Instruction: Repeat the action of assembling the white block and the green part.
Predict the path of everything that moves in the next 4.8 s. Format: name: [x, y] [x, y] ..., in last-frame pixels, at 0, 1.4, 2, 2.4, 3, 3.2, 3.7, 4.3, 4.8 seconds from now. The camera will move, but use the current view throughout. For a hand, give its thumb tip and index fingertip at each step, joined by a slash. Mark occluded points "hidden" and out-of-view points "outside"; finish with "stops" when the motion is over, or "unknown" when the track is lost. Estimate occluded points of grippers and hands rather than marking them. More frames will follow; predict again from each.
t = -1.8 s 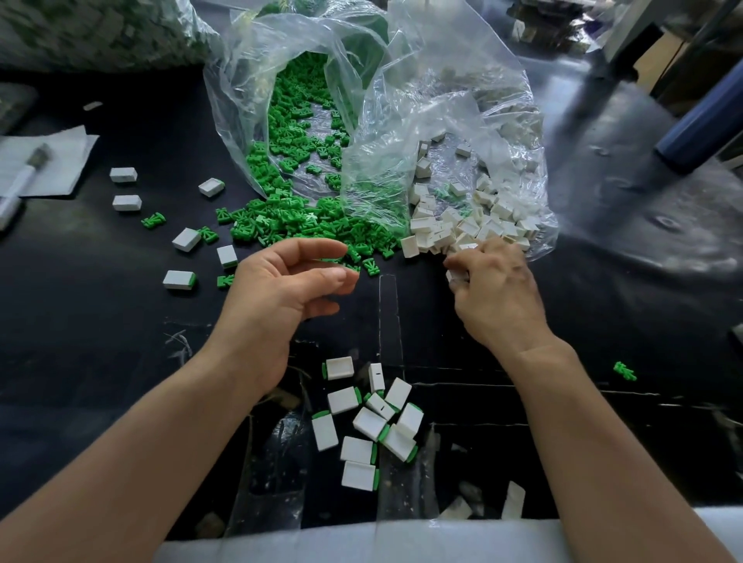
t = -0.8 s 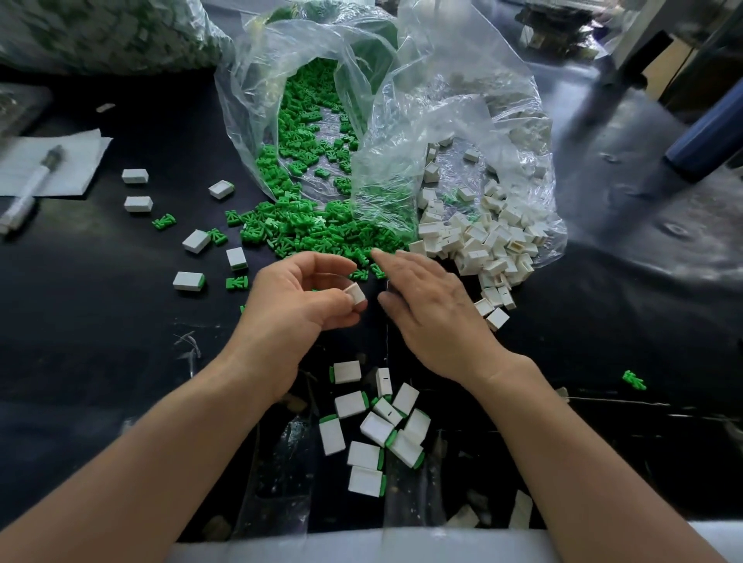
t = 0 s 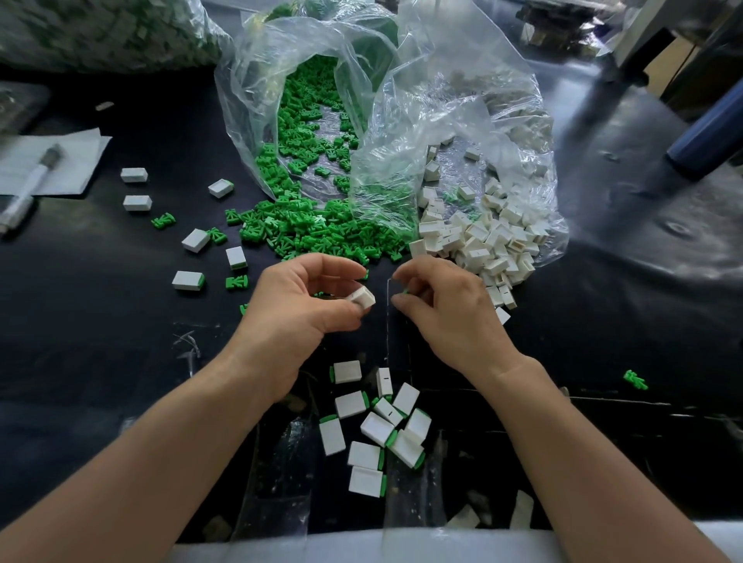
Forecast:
white plastic block: [362, 298] [373, 299] [375, 298] [374, 310] [382, 290] [380, 291] [391, 295] [384, 315] [388, 308]
green plastic clip: [397, 282] [383, 290] [384, 295] [382, 309] [397, 286] [395, 289] [395, 291] [387, 306] [385, 301]
left hand: [366, 311]/[370, 276] [383, 308]/[387, 287] [388, 305]/[383, 290] [385, 317]/[387, 278] [391, 301]/[389, 255] [391, 301]/[392, 262] [394, 301]/[397, 265] [384, 307]/[400, 269] [392, 308]/[393, 265]
right hand: [392, 291]/[390, 275] [383, 285]/[380, 272] [382, 287]/[380, 300] [382, 300]/[403, 320] [415, 252]/[370, 313] [400, 261]/[355, 322] [395, 265]/[365, 325] [384, 270]/[346, 331] [388, 271]/[357, 323]

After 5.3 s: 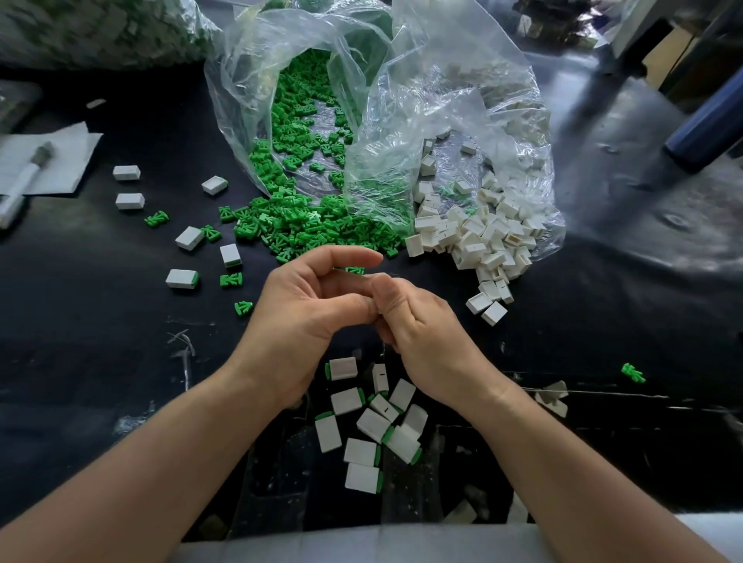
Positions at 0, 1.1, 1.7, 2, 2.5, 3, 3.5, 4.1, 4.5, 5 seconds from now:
white plastic block: hidden [387, 311] [365, 361] [367, 358] [363, 343] [374, 373] stops
green plastic clip: hidden [393, 300] [379, 326] [373, 337] [364, 354] [383, 385] stops
white plastic block: [414, 245] [414, 245] [414, 245] [414, 245] [414, 245] [413, 257] [386, 264] [340, 275] [351, 282] [364, 288]
left hand: [379, 309]/[386, 262] [388, 306]/[386, 254] [344, 269]/[351, 238] [345, 269]/[352, 241] [366, 312]/[384, 296] [378, 312]/[393, 299] [380, 293]/[373, 272] [351, 283]/[346, 248] [359, 293]/[357, 261] [374, 297]/[369, 269]
right hand: [379, 270]/[342, 293] [393, 255]/[359, 331] [349, 324]/[359, 354] [365, 302]/[377, 341] [437, 273]/[435, 248] [414, 268]/[407, 216] [354, 315]/[353, 265] [370, 291]/[355, 261] [371, 298]/[367, 284] [377, 276]/[376, 267]

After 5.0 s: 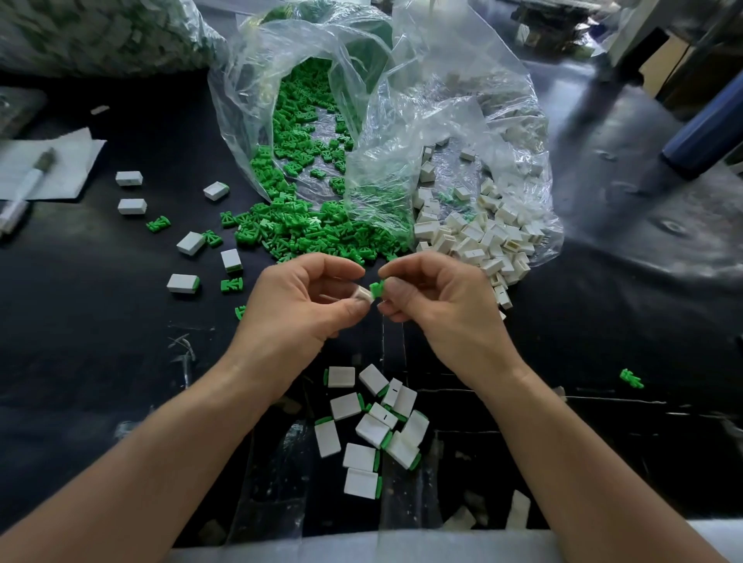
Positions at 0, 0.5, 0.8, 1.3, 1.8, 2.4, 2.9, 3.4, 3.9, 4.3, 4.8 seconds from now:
white plastic block: [363, 295] [366, 301] [367, 309] [374, 298] [377, 294] [380, 313] [377, 318] [374, 323] [372, 327] [370, 385] [370, 385]
green plastic clip: [376, 289] [374, 299] [376, 308] [380, 296] [383, 294] [381, 300] hidden hidden hidden [374, 402] [374, 402]
left hand: [373, 302]/[369, 275] [379, 304]/[375, 274] [382, 315]/[381, 274] [390, 307]/[386, 258] [392, 306]/[385, 260] [378, 303]/[386, 267] [373, 311]/[377, 269] [373, 318]/[378, 272] [343, 274]/[346, 236] [347, 274]/[347, 240] [341, 276]/[345, 246]
right hand: [377, 282]/[375, 273] [374, 292]/[371, 300] [377, 301]/[393, 324] [375, 286]/[388, 323] [385, 264]/[338, 329] [376, 268]/[358, 332] [371, 276]/[346, 312] [365, 282]/[333, 298] [353, 333]/[346, 329] [358, 322]/[368, 351] [473, 302]/[443, 285]

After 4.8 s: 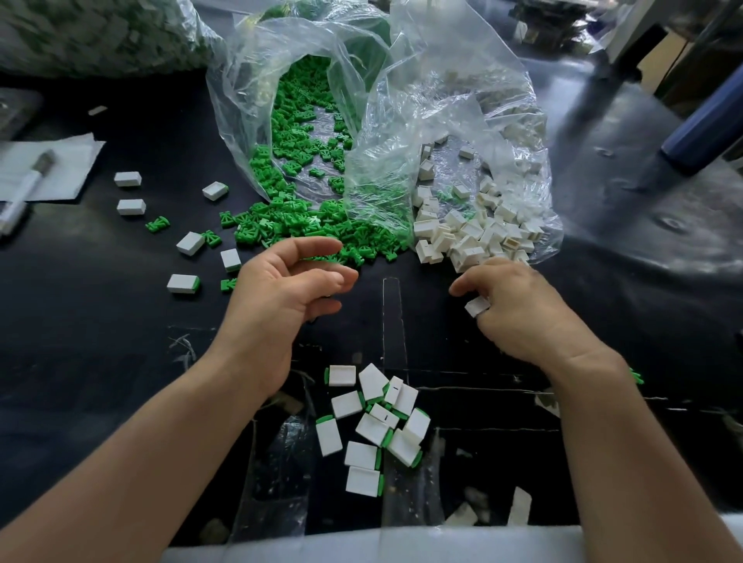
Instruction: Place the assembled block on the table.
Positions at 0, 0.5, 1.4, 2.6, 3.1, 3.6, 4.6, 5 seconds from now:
white plastic block: [477, 306] [384, 292] [327, 269] [359, 273] [368, 281] [373, 292] [374, 313] [379, 286]
green plastic clip: hidden hidden hidden [401, 298] [402, 263] [383, 288] [388, 284] [390, 282]
left hand: [341, 275]/[345, 245] [376, 296]/[371, 278] [324, 265]/[331, 261] [363, 278]/[366, 270] [375, 287]/[374, 278] [383, 301]/[382, 290] [383, 320]/[380, 317] [387, 295]/[387, 289]
right hand: [473, 300]/[443, 283] [385, 297]/[381, 277] [352, 273]/[356, 219] [376, 307]/[380, 281] [401, 270]/[395, 256] [381, 287]/[373, 276] [382, 304]/[393, 320] [410, 251]/[377, 303]

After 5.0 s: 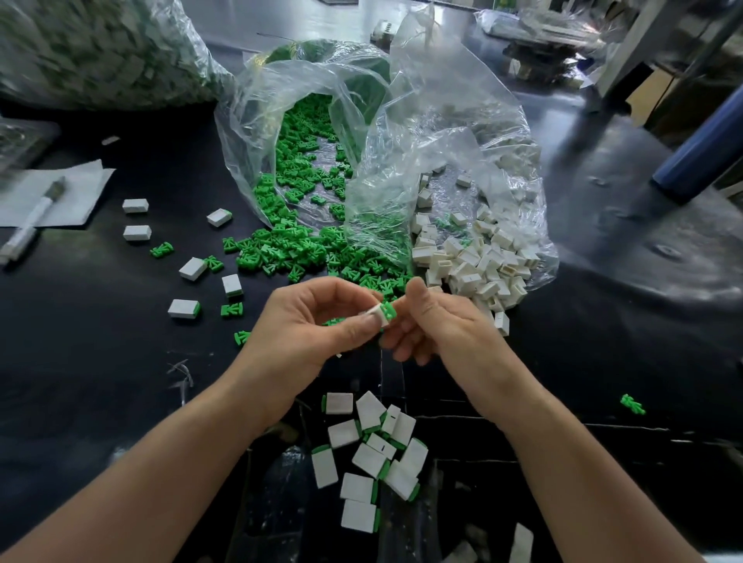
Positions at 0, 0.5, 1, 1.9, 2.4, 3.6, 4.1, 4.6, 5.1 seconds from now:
white plastic block: [376, 315] [384, 318] [379, 334] [381, 331] [383, 330] [427, 427] stops
green plastic clip: [388, 310] [392, 313] [379, 326] [384, 318] [387, 314] [413, 425] stops
white plastic block: [433, 290] [433, 290] [433, 290] [433, 290] [433, 290] [368, 326] [366, 322] [366, 323] [370, 319]
green plastic clip: hidden hidden hidden hidden hidden hidden hidden [415, 310] [386, 310]
left hand: [384, 323]/[384, 316] [391, 331]/[397, 322] [380, 328]/[382, 330] [378, 334]/[393, 335] [381, 322]/[389, 323] [385, 334]/[383, 312] [362, 329]/[367, 306] [370, 327]/[386, 317] [382, 329]/[387, 294]
right hand: [407, 280]/[375, 330] [391, 287]/[351, 342] [380, 301]/[350, 353] [369, 299]/[336, 314] [398, 277]/[375, 363] [364, 333]/[372, 319] [392, 312]/[395, 289] [399, 308]/[413, 308] [384, 306]/[389, 302]

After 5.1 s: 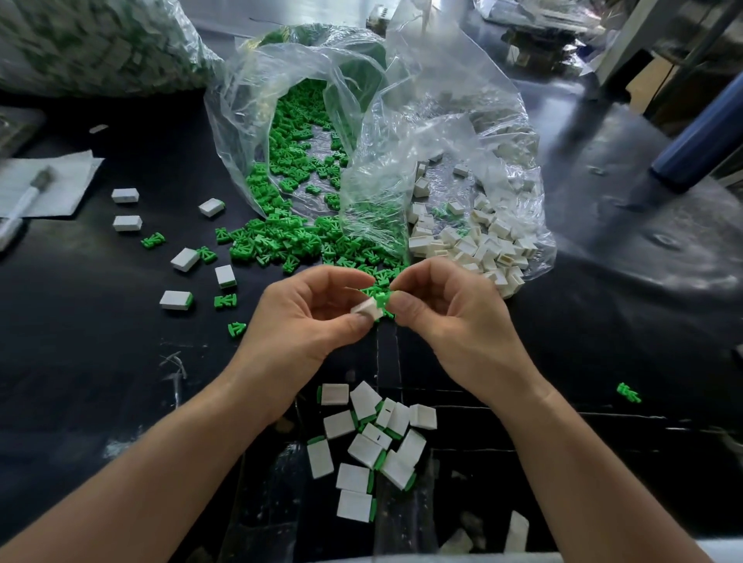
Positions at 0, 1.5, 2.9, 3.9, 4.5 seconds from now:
white plastic block: [366, 309] [360, 333] [379, 311] [382, 320] hidden
green plastic clip: [382, 300] [378, 329] [377, 302] [380, 314] hidden
left hand: [378, 319]/[382, 284] [382, 346]/[384, 284] [389, 315]/[387, 275] [394, 327]/[390, 281] [376, 325]/[375, 271]
right hand: [380, 296]/[385, 291] [367, 332]/[393, 350] [388, 278]/[365, 325] [386, 284]/[364, 343] [371, 289]/[337, 307]

